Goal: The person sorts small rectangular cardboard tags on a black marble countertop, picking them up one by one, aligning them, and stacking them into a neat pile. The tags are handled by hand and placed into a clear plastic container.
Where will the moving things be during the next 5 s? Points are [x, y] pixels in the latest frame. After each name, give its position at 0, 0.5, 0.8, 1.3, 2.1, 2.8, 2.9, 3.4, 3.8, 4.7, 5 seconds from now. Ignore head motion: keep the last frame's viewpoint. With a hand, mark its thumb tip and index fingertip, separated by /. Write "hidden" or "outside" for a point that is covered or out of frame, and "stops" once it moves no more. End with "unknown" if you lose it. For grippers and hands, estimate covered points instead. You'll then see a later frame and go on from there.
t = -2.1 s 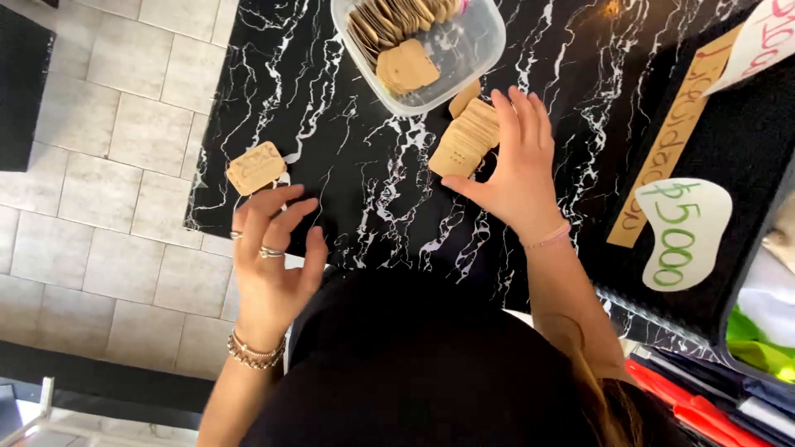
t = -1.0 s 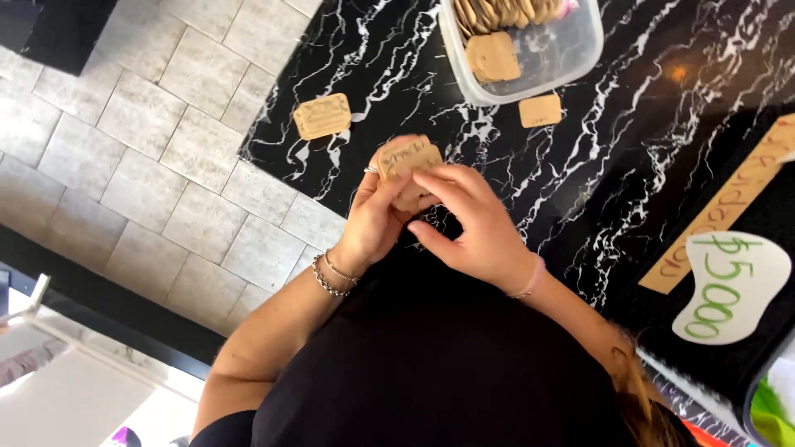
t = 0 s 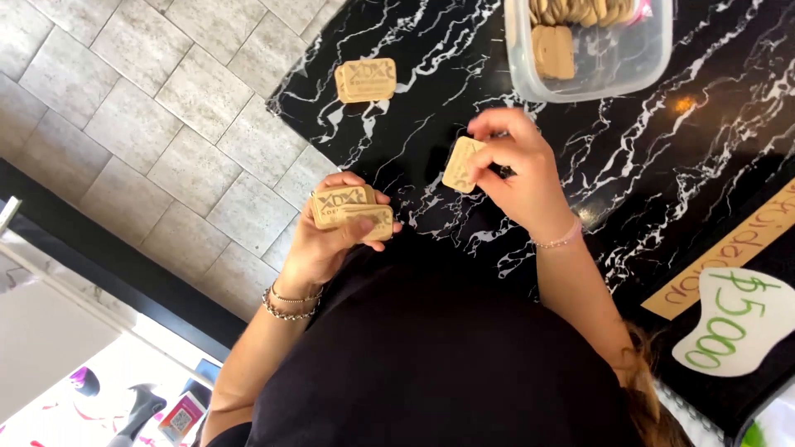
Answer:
stack of cardboard tags: [349, 211] [340, 206] [337, 195] [347, 190] [351, 179] [350, 183] [344, 181] [344, 181] [342, 179] [329, 181] [342, 188]
brown cardboard tag: [466, 164] [419, 140] [404, 137] [418, 154] [428, 138] stops
brown cardboard tag: hidden hidden hidden [384, 194] [405, 176] [405, 184] [410, 178] [398, 182] [432, 161] hidden hidden
brown cardboard tag: hidden hidden hidden hidden hidden hidden hidden hidden [384, 174] [429, 162] hidden
brown cardboard tag: hidden hidden hidden hidden hidden hidden hidden hidden hidden [387, 175] [404, 179]
left hand: [372, 227]/[362, 181] [368, 215]/[351, 177] [364, 200]/[346, 170] [377, 195]/[357, 164] [384, 189]/[366, 155] [390, 193]/[368, 159] [384, 189]/[361, 156] [388, 189]/[365, 157] [372, 186]/[355, 153] [370, 183]/[341, 157] [380, 187]/[353, 160]
right hand: [467, 163]/[473, 177] [428, 141]/[424, 121] [419, 129]/[405, 128] [415, 164]/[424, 157] [419, 167]/[433, 173] [411, 178]/[433, 188] [417, 173]/[436, 184] [413, 174]/[436, 180] [436, 153]/[467, 160] [427, 163]/[452, 171] [419, 173]/[440, 184]

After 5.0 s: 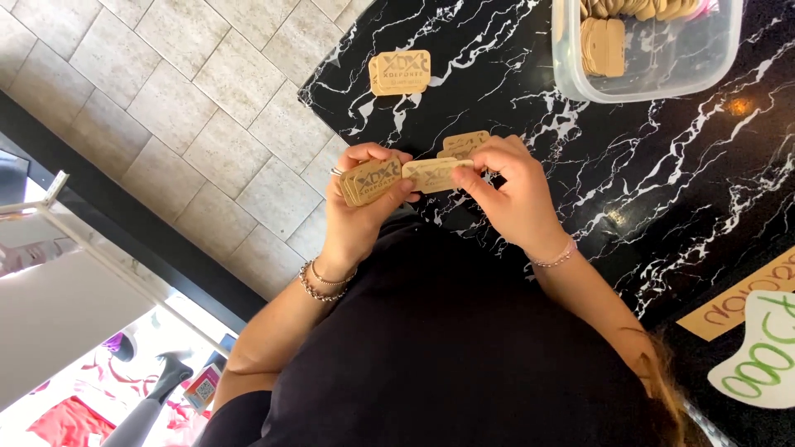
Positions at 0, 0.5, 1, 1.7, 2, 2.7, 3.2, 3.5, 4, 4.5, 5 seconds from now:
stack of cardboard tags: [371, 181] [368, 178] [384, 180] [398, 185] [401, 191] [397, 195] [403, 197] stops
brown cardboard tag: [435, 175] [426, 173] [462, 159] [472, 156] hidden hidden hidden hidden hidden hidden hidden
brown cardboard tag: hidden hidden hidden hidden [441, 179] [444, 182] [435, 192] [472, 155] hidden hidden hidden
brown cardboard tag: hidden hidden hidden hidden hidden hidden hidden hidden hidden [465, 168] [479, 153]
left hand: [410, 183]/[384, 154] [407, 178]/[381, 153] [403, 181]/[399, 158] [409, 192]/[405, 166] [426, 198]/[418, 172] [418, 198]/[411, 177] [428, 201]/[420, 179] [418, 203]/[417, 167] [423, 206]/[418, 164] [428, 204]/[423, 170] [421, 204]/[414, 168]
right hand: [451, 170]/[472, 182] [440, 169]/[464, 170] [451, 161]/[487, 163] [486, 153]/[510, 154] [447, 174]/[466, 181] [449, 177]/[476, 187] [444, 185]/[463, 178] [486, 144]/[514, 151] [481, 151]/[502, 157] [468, 161]/[488, 165] [470, 158]/[483, 141]

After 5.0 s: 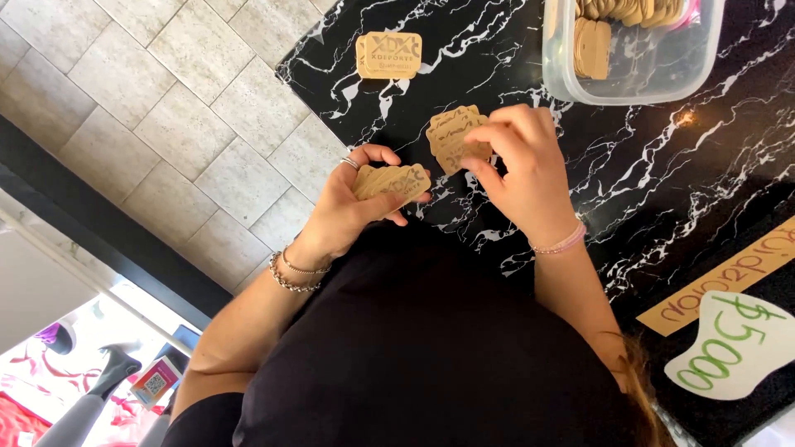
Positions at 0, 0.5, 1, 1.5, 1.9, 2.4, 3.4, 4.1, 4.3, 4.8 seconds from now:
stack of cardboard tags: [390, 184] [389, 183] [385, 187] [382, 186] [374, 181] [375, 178] [377, 173] [376, 173] [378, 176] [371, 165]
brown cardboard tag: [467, 148] [463, 149] [497, 166] hidden hidden hidden hidden hidden hidden hidden
small pile of cardboard tags: [457, 138] [457, 138] [457, 138] [458, 141] [438, 135] stops
brown cardboard tag: hidden hidden hidden hidden hidden hidden hidden hidden [404, 173] [445, 130]
left hand: [406, 198]/[400, 160] [405, 199]/[398, 163] [401, 203]/[394, 165] [399, 200]/[392, 163] [392, 197]/[383, 161] [392, 192]/[382, 157] [394, 182]/[387, 143] [392, 187]/[384, 142] [401, 190]/[388, 148] [393, 178]/[376, 147]
right hand: [457, 152]/[472, 136] [459, 162]/[471, 146] [500, 156]/[521, 148] [463, 167]/[458, 101] [435, 151]/[429, 112] [406, 154]/[417, 95] [450, 126]/[480, 134] [446, 125]/[485, 130] [411, 164]/[442, 167] [456, 122]/[487, 133]

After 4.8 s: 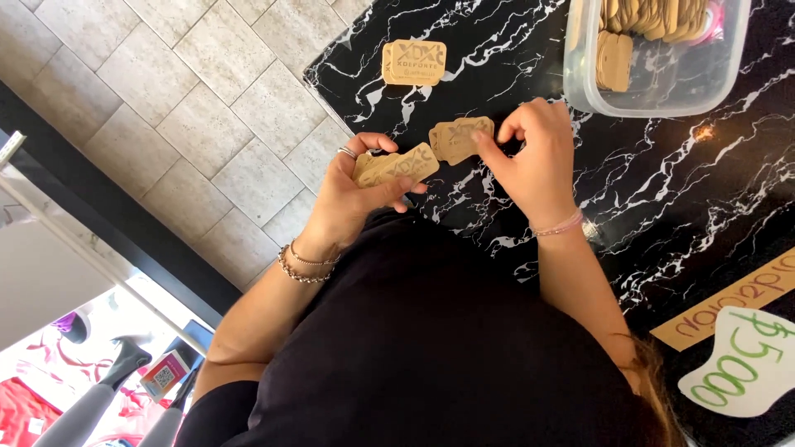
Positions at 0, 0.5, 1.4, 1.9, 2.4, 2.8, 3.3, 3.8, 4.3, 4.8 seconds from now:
stack of cardboard tags: [393, 168] [400, 172] [397, 181] [394, 172] [399, 176] [392, 178] [401, 186] [392, 188] stops
brown cardboard tag: hidden hidden [435, 174] [471, 133] hidden hidden hidden hidden hidden hidden
brown cardboard tag: hidden hidden hidden hidden [464, 148] [450, 162] hidden hidden hidden hidden
brown cardboard tag: hidden hidden hidden hidden hidden hidden [426, 184] [435, 195] [439, 193] [432, 195]
left hand: [414, 182]/[398, 151] [412, 186]/[413, 147] [423, 193]/[412, 155] [404, 181]/[394, 146] [419, 190]/[406, 154] [421, 191]/[408, 155] [420, 198]/[409, 157] [418, 207]/[412, 164] stops
right hand: [477, 129]/[507, 141] [477, 129]/[496, 136] [437, 161]/[467, 165] [471, 127]/[501, 131] [465, 137]/[473, 135] [464, 147]/[468, 146] [439, 167]/[466, 144] [439, 192]/[444, 178] [447, 187]/[449, 175] [444, 180]/[447, 181]

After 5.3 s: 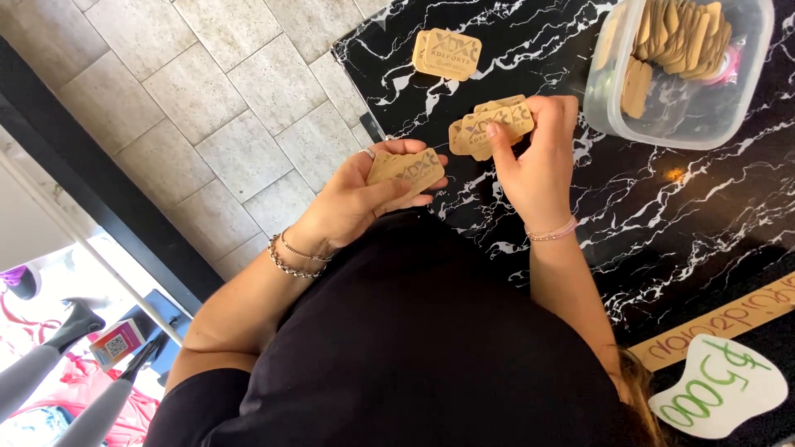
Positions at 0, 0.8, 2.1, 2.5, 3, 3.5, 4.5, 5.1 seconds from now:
stack of cardboard tags: [404, 174] [407, 178] [409, 171] [405, 171] [389, 165] [391, 169] [389, 172] [391, 177]
small pile of cardboard tags: [482, 130] [482, 130] [482, 130] [499, 115] [471, 133] [474, 131] [456, 141] [453, 147]
brown cardboard tag: hidden [466, 185] [498, 126] hidden hidden hidden hidden hidden
left hand: [412, 186]/[424, 148] [428, 193]/[428, 152] [410, 180]/[427, 150] [413, 178]/[429, 147] [396, 170]/[417, 148] stops
right hand: [495, 120]/[525, 115] [465, 180]/[472, 148] [500, 119]/[524, 125] [489, 125]/[530, 96] [439, 152]/[465, 100] [449, 149]/[472, 102] [438, 157]/[469, 131] [451, 165]/[445, 133]

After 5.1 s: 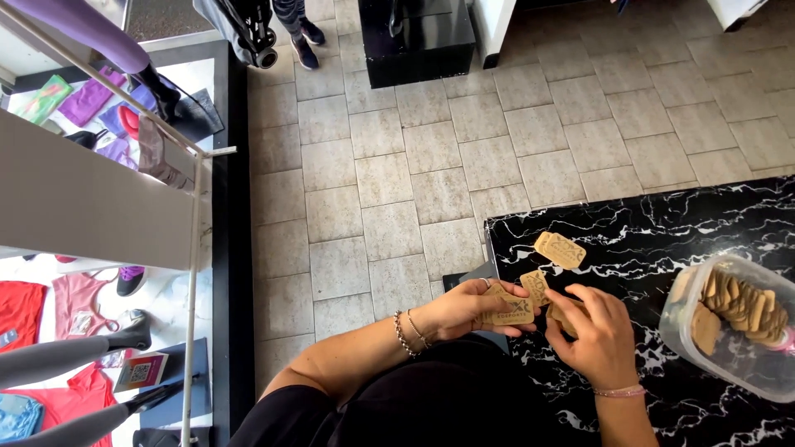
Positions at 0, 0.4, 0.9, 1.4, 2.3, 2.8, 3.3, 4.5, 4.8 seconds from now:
stack of cardboard tags: [504, 305] [507, 305] [543, 324] [504, 291] [513, 299] [546, 316] [525, 298] [524, 313] [525, 304]
small pile of cardboard tags: [553, 307] [570, 314] [603, 323] [558, 295] [595, 315] [589, 317] [578, 313] stops
left hand: [512, 303]/[526, 297] [516, 303]/[531, 294] [555, 328]/[563, 305] [512, 295]/[522, 273] [521, 304]/[534, 287] [556, 321]/[568, 299] [534, 302]/[546, 279] [542, 326]/[543, 308] [533, 313]/[543, 296]
right hand: [548, 318]/[550, 294] [572, 310]/[576, 296] [671, 358]/[642, 315] [551, 299]/[576, 292] [587, 329]/[611, 297] [577, 332]/[594, 302] [564, 330]/[583, 294] [567, 324]/[571, 316] [599, 314]/[606, 318]

